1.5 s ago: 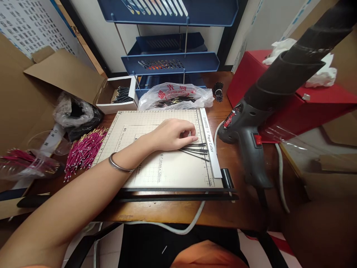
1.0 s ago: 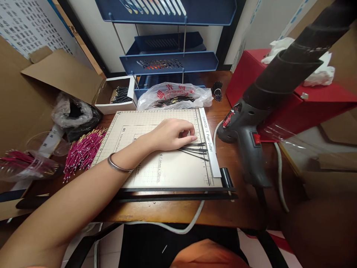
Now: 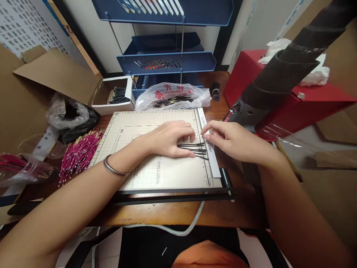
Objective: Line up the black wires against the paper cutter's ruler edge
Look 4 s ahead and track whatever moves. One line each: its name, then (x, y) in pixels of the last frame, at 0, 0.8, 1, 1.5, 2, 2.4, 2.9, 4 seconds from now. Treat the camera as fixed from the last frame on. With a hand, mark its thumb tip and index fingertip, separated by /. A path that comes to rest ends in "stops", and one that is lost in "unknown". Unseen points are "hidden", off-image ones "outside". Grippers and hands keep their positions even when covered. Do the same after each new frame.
bunch of black wires: (193, 149) (195, 137) stops
left hand: (199, 158)/(189, 145) (191, 136)/(186, 137) stops
right hand: (204, 136)/(202, 139) (203, 132)/(199, 127) (198, 129)/(196, 126) (194, 134)/(193, 128) (195, 134)/(190, 128) (195, 139)/(190, 127) (195, 138)/(190, 126) (194, 131)/(189, 123)

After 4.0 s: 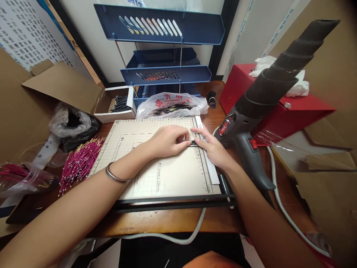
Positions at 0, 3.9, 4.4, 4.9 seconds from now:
left hand: (190, 142)/(185, 143) (190, 140)/(192, 142) (186, 137)/(189, 140) (183, 128)/(184, 130)

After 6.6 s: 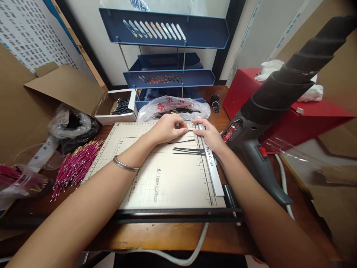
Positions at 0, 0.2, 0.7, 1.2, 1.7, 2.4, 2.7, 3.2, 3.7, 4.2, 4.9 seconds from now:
single black wire: (186, 141) (186, 141) (190, 139) (190, 136) (191, 136) (189, 135) (186, 135) stops
left hand: (186, 130)/(186, 132) (188, 131)/(186, 132) (188, 139)/(186, 140) (186, 134)/(186, 137) (189, 134)/(188, 137) (186, 134)/(184, 135) (186, 129)/(185, 131) (187, 126)/(185, 128) (185, 125)/(184, 127) stops
right hand: (192, 131)/(191, 123) (195, 130)/(194, 120) (196, 134)/(197, 118) (195, 136)/(196, 117) (193, 136)/(194, 118) (195, 132)/(198, 118) (194, 126)/(197, 117) (193, 124)/(195, 117) stops

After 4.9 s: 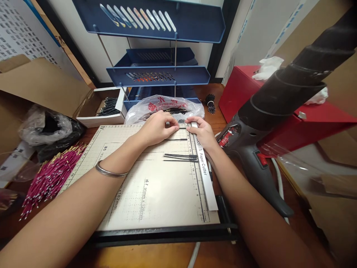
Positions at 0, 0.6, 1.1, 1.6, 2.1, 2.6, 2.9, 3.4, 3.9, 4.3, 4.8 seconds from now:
single black wire: (179, 139) (179, 139) (182, 137) (182, 132) stops
single black wire: hidden hidden hidden hidden hidden hidden hidden hidden hidden (192, 154) (187, 145)
left hand: (177, 127)/(177, 129) (178, 129)/(176, 132) (178, 136)/(177, 139) (177, 130)/(175, 133) (178, 130)/(176, 133) (178, 130)/(176, 133) (178, 130)/(176, 133) (177, 131)/(176, 133) (192, 153)/(189, 156) (189, 152)/(187, 156) (185, 143)/(183, 147)

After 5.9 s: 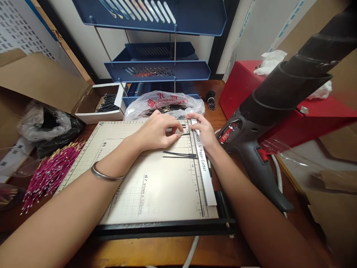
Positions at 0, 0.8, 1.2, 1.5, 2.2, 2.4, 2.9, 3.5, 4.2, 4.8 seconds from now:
right hand: (189, 126)/(188, 116) (189, 127)/(187, 117) (188, 127)/(187, 116) (188, 131)/(187, 116) stops

